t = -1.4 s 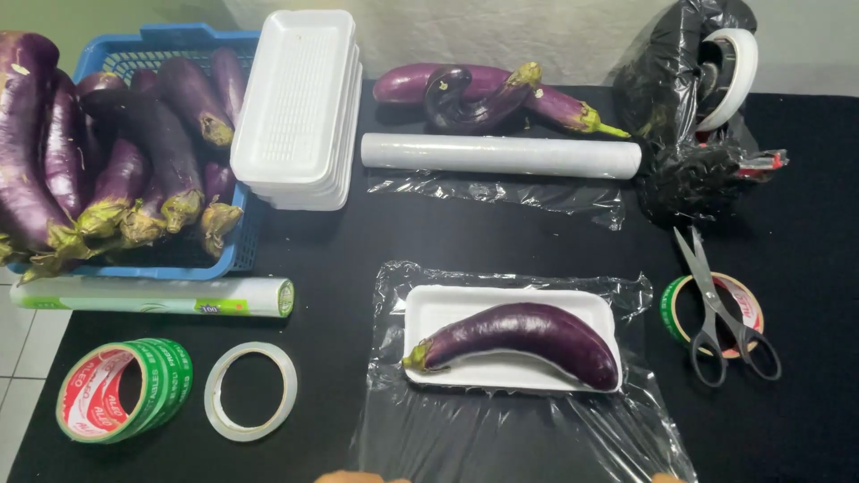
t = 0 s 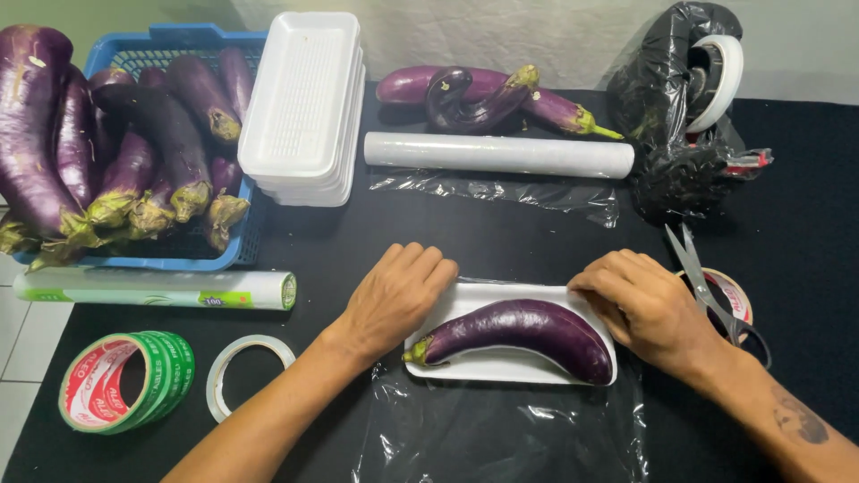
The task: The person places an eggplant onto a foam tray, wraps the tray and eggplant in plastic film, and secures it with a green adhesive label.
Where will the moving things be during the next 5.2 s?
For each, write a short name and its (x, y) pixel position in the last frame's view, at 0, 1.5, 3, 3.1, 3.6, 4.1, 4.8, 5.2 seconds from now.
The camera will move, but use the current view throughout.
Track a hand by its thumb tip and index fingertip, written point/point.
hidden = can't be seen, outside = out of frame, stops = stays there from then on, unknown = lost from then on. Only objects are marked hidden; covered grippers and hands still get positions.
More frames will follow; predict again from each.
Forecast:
white foam tray: (510, 334) (510, 334) (510, 334) (510, 334) (510, 334) (510, 334) (510, 334) (508, 290)
curved purple eggplant: (517, 326) (517, 326) (517, 326) (517, 326) (517, 326) (517, 326) (517, 326) (510, 284)
sheet of clear plastic film: (505, 396) (503, 430) (519, 327) (520, 330) (518, 333) (510, 327) (511, 328) (509, 280)
left hand: (431, 264)/(436, 282) outside (589, 314)/(579, 301) (593, 304)/(572, 300) (503, 329)/(491, 315) (452, 305)/(448, 295) (454, 293)/(442, 296) (456, 243)/(442, 241)
right hand: (580, 295)/(576, 289) outside (652, 294)/(650, 305) (652, 304)/(631, 243) (557, 310)/(578, 329) (555, 289)/(564, 305) (560, 277)/(582, 298) (577, 241)/(583, 258)

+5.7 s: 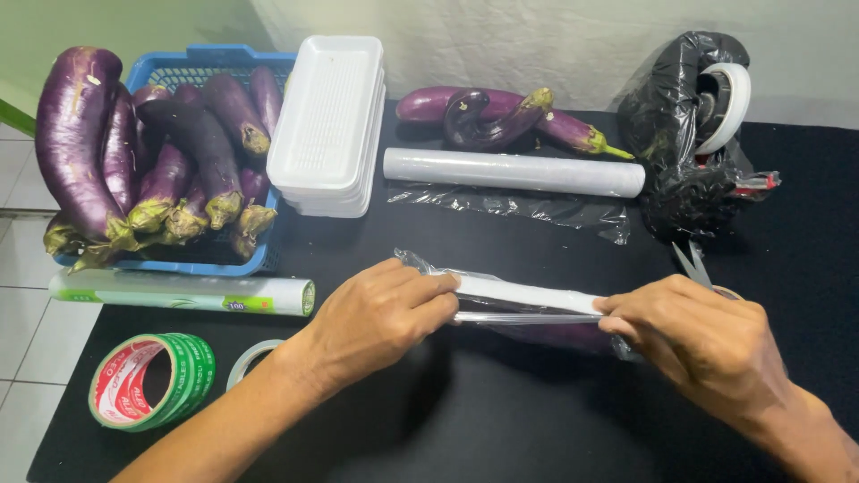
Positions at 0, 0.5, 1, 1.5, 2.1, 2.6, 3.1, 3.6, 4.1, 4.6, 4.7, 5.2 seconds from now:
white foam tray: (521, 298) (515, 332) (521, 329) (517, 326) (522, 337) (521, 342) (521, 341) (524, 344) (527, 348) (540, 354) (539, 360) (535, 351)
sheet of clear plastic film: (521, 313) (515, 345) (521, 341) (517, 337) (522, 338) (521, 343) (521, 343) (523, 343) (526, 346) (540, 353) (539, 358) (536, 350)
left hand: (434, 286)/(430, 311) (458, 350)/(458, 350) (435, 324)/(443, 356) (466, 351)/(466, 352) (464, 328)/(454, 336) (462, 330)/(443, 334) (463, 332)/(441, 337) (462, 326)/(436, 337) (456, 311)/(408, 317) (538, 323)/(539, 307) (561, 342)/(546, 337) (551, 321)/(527, 322)
right hand: (609, 327)/(608, 312) (606, 357)/(614, 353) (609, 344)/(613, 340) (608, 342)/(612, 335) (611, 349)/(612, 342) (606, 344)/(615, 343) (603, 333)/(605, 338) (594, 328)/(599, 341) (587, 334)/(607, 350) (589, 336)/(609, 351) (589, 338)/(602, 347) (583, 334)/(609, 346)

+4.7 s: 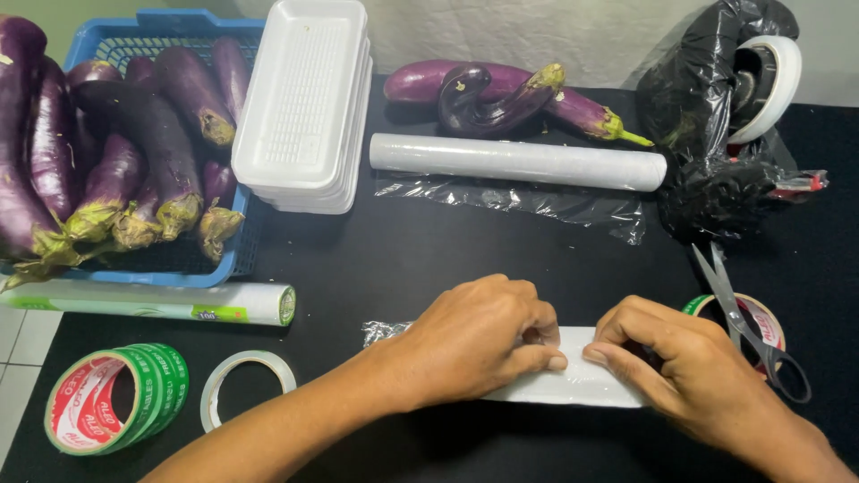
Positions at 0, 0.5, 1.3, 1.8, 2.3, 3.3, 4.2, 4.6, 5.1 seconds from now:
white foam tray: (537, 376) (534, 365) (545, 360) (546, 327) (517, 384) (437, 312) (465, 338) stops
curved purple eggplant: hidden hidden hidden (577, 361) (511, 385) (425, 314) (452, 337) stops
sheet of clear plastic film: (537, 376) (534, 365) (545, 360) (545, 333) (519, 381) (442, 319) (469, 346) stops
left hand: (562, 362)/(545, 353) (551, 333)/(525, 334) (572, 406)/(545, 341) (588, 355)/(510, 331) (506, 303)/(552, 343) (331, 269)/(403, 236) (368, 280)/(444, 264) (368, 281)/(437, 269) (370, 284)/(436, 268)
right hand: (592, 354)/(606, 363) (586, 348)/(614, 362) (580, 337)/(617, 342) (740, 292)/(712, 315) (618, 371)/(605, 316) (529, 469)/(528, 443) outside (563, 470)/(582, 480) (569, 472)/(593, 440)

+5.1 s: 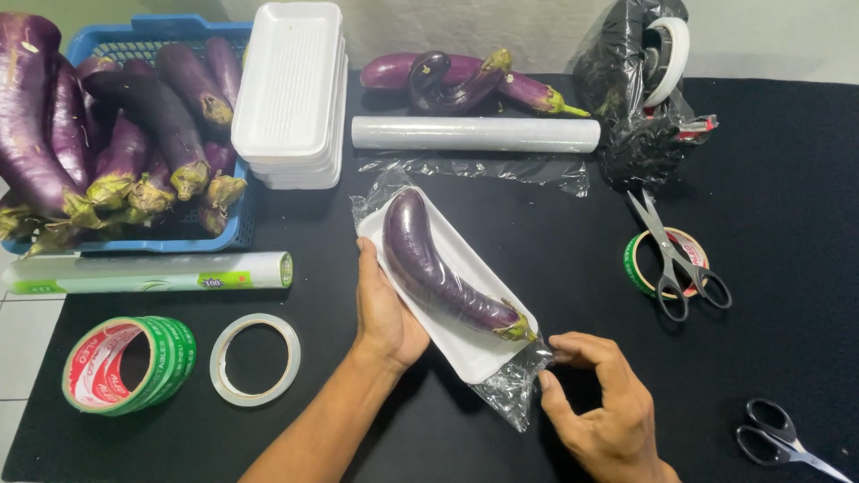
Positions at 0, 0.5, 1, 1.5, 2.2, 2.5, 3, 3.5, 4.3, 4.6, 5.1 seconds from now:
white foam tray: (448, 284) (452, 286) (455, 281) (545, 349) (559, 358) (572, 367) (562, 361) (570, 366) (577, 376) (527, 342) (510, 346)
curved purple eggplant: (435, 279) (438, 281) (440, 276) (542, 343) (555, 366) (565, 374) (557, 367) (563, 380) (568, 395) (523, 337) (510, 324)
sheet of clear plastic film: (452, 291) (456, 293) (463, 289) (552, 326) (563, 344) (569, 356) (562, 353) (570, 354) (574, 378) (527, 337) (511, 338)
left hand: (361, 239)/(418, 224) (365, 240)/(425, 226) (367, 241)/(420, 230) (558, 399)/(559, 295) (571, 416)/(520, 255) (582, 426)/(555, 280) (576, 411)/(562, 286) (571, 426)/(556, 295) (587, 422)/(582, 331) (543, 379)/(520, 288) (535, 359)/(513, 286)
right hand: (544, 375)/(560, 342) (542, 369)/(546, 367) (574, 374)/(591, 372) (683, 251)/(645, 227) (636, 304)/(619, 296) (615, 323)/(619, 337) (577, 293)/(576, 305) (560, 274)/(565, 297) (532, 341)/(510, 324) (596, 272)/(523, 293) (586, 272)/(546, 332)

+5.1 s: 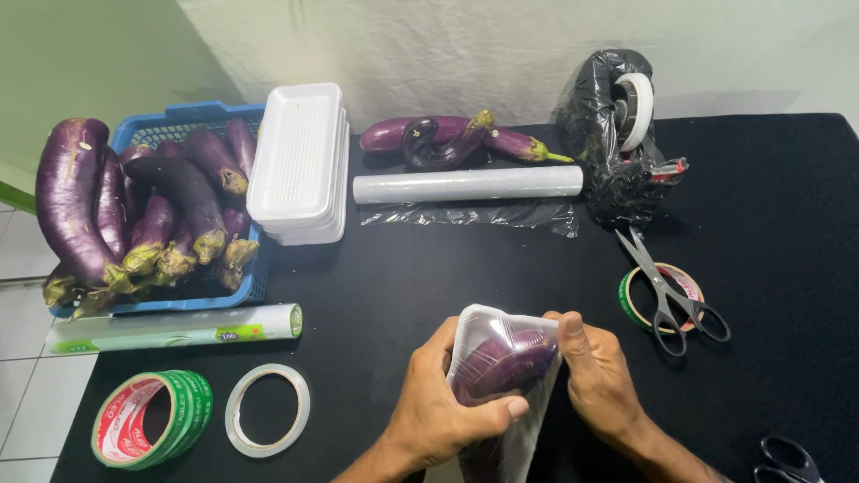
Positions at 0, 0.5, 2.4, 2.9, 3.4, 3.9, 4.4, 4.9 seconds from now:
white foam tray: (503, 389) (462, 363) hidden (518, 385) (520, 392) (499, 382) (478, 381) (461, 372)
curved purple eggplant: (502, 368) (430, 382) hidden (497, 390) (483, 395) (447, 370) (422, 388) (431, 410)
sheet of clear plastic film: (503, 381) (464, 360) (523, 372) (519, 377) (524, 377) (503, 387) (484, 382) (466, 370)
left hand: (523, 402)/(504, 330) (429, 336)/(432, 291) unknown
right hand: (569, 314)/(540, 373) (494, 433)/(482, 348) (526, 310)/(541, 324) (516, 293)/(508, 311) (505, 293)/(512, 314) (473, 338)/(493, 349) (465, 357)/(441, 322) (500, 272)/(466, 298)

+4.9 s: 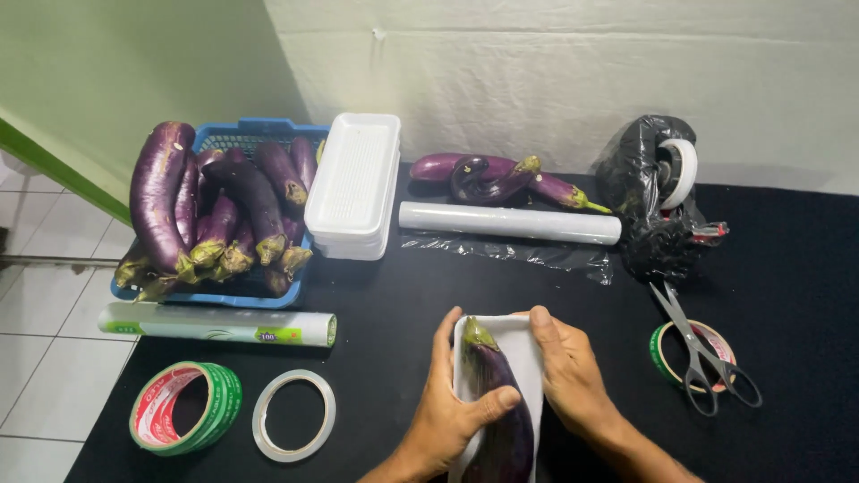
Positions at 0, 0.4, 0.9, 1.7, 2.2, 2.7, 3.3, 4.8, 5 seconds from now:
white foam tray: (498, 400) (498, 412) (495, 415) (492, 404) (511, 391) (511, 391) (511, 391) (516, 401) (478, 386)
curved purple eggplant: (502, 423) (519, 422) (516, 424) (512, 416) (562, 370) (562, 370) hidden hidden hidden
sheet of clear plastic film: (498, 400) (499, 413) (496, 415) (489, 405) (496, 395) (496, 395) (496, 395) (516, 399) (478, 386)
left hand: (512, 393)/(458, 310) (495, 350)/(483, 332) (495, 349)/(474, 318) (516, 366)/(506, 361) (607, 322)/(592, 277) (681, 238)/(667, 227) (632, 355)/(580, 264) (532, 474)/(470, 343) (458, 438)/(427, 333)
right hand: (536, 309)/(499, 330) (537, 311)/(517, 355) (534, 311)/(529, 359) (738, 221)/(723, 229) (690, 210)/(683, 223) (696, 246)/(701, 253) (709, 314)/(702, 323) (545, 379)/(535, 326) (532, 442)/(514, 343)

